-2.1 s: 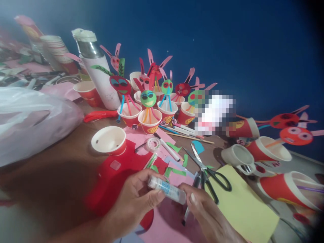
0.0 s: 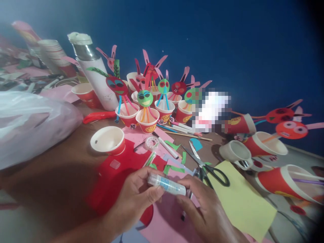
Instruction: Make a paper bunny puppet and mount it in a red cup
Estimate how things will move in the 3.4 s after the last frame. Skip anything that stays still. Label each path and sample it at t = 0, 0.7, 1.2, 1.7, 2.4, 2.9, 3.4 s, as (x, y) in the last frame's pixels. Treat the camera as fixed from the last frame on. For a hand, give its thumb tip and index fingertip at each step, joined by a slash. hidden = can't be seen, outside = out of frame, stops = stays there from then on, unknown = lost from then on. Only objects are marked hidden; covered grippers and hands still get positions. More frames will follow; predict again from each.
glue tube with blue label: (167, 184) (176, 178) (178, 176) (173, 183) (172, 188) (172, 189) (200, 146)
clear glue cap: (115, 164) (121, 178) (128, 191) (147, 175) (153, 181) (155, 184) (191, 142)
left hand: (164, 187)/(163, 182) (112, 173)/(125, 166) (124, 190)/(132, 181) (143, 175)/(148, 169) (152, 181)/(155, 174) (154, 183)/(158, 178) (153, 186)/(153, 199)
right hand: (179, 194)/(175, 190) (186, 185)/(183, 181) (187, 184)/(184, 181) (184, 192)/(180, 184) (181, 196)/(178, 187) (182, 196)/(177, 188) (212, 152)/(212, 150)

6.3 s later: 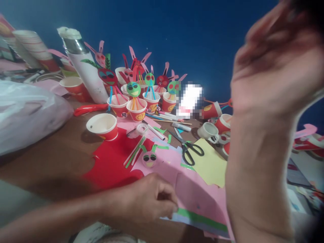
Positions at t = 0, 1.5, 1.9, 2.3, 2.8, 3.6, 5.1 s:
black gel pen with clear barrel: hidden (180, 166) (194, 154) (193, 141) (190, 139) (190, 140) (180, 156)
left hand: (172, 211)/(174, 220) (143, 148)/(170, 155) (145, 156)/(171, 167) (161, 202)/(172, 209) (157, 189)/(165, 193) (154, 172)/(147, 181) (101, 152)/(103, 151)
right hand: outside/(279, 42) (173, 167)/(167, 166) (183, 153)/(185, 151) (192, 136)/(188, 135) (192, 139)/(186, 136) (176, 142)/(178, 138) (167, 155)/(167, 162)

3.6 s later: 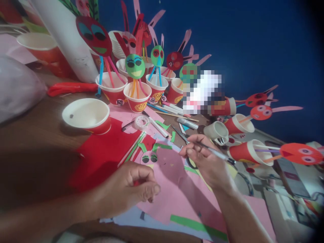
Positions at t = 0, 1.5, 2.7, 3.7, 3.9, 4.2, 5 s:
black gel pen with clear barrel: (210, 150) (197, 172) (203, 171) (204, 171) (204, 171) stops
left hand: (158, 188)/(149, 200) (84, 156)/(87, 156) (50, 185)/(65, 178) (40, 194)/(60, 180) (36, 194)/(61, 181) (27, 191)/(39, 177) (159, 220)/(157, 187)
right hand: (188, 147)/(190, 142) (177, 166)/(175, 173) (184, 162)/(180, 169) (184, 163)/(181, 169) (183, 163)/(181, 169) (186, 166)/(183, 171) (201, 163)/(183, 158)

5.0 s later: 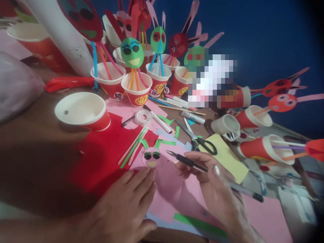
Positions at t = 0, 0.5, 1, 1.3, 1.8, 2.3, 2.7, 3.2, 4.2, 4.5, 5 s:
black gel pen with clear barrel: (214, 175) (184, 176) (185, 175) (185, 174) (179, 176) (177, 175) (177, 175) (179, 175) hidden hidden hidden
left hand: (161, 221)/(159, 186) (157, 215)/(156, 182) (156, 206)/(155, 186) (154, 202)/(155, 184) (151, 200)/(156, 186) (150, 198)/(156, 187) (149, 200)/(156, 187) (148, 199)/(156, 185) (150, 201)/(157, 186) (152, 202)/(157, 186) (155, 207)/(157, 185)
right hand: (209, 162)/(188, 156) (163, 167)/(164, 161) unknown

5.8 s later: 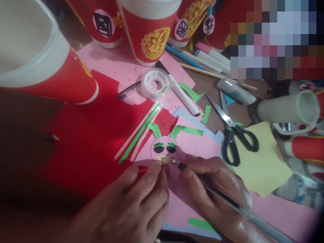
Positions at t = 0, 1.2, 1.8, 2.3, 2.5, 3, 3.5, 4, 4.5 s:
black gel pen with clear barrel: (225, 198) (229, 196) (205, 213) (208, 219) (223, 228) (226, 213) (223, 211) (220, 210) (220, 210)
left hand: (166, 222)/(168, 189) (162, 213)/(168, 188) (162, 214)/(165, 195) (161, 217)/(165, 194) (160, 216)/(163, 197) (160, 216)/(166, 192) (161, 216)/(166, 192) (160, 214)/(166, 191) (161, 217)/(168, 190)
right hand: (187, 169)/(192, 175) (190, 170)/(196, 174) (179, 190)/(175, 183) (177, 184)/(173, 177) (201, 221)/(182, 178) (180, 180)/(184, 183) (178, 176)/(180, 179) (176, 177)/(177, 181) (177, 177)/(182, 184)

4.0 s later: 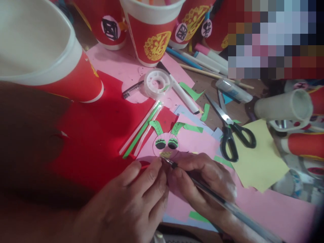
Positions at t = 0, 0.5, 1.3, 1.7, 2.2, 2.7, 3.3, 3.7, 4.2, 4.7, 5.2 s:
right hand: (178, 170)/(179, 173) (178, 170)/(183, 176) (180, 168)/(185, 175) (181, 168)/(187, 176) (183, 167)/(190, 174) (184, 166)/(190, 173) (185, 167)/(190, 174) (186, 168)/(190, 176) (187, 167)/(191, 174) (188, 165)/(192, 170) (189, 166)/(193, 171)

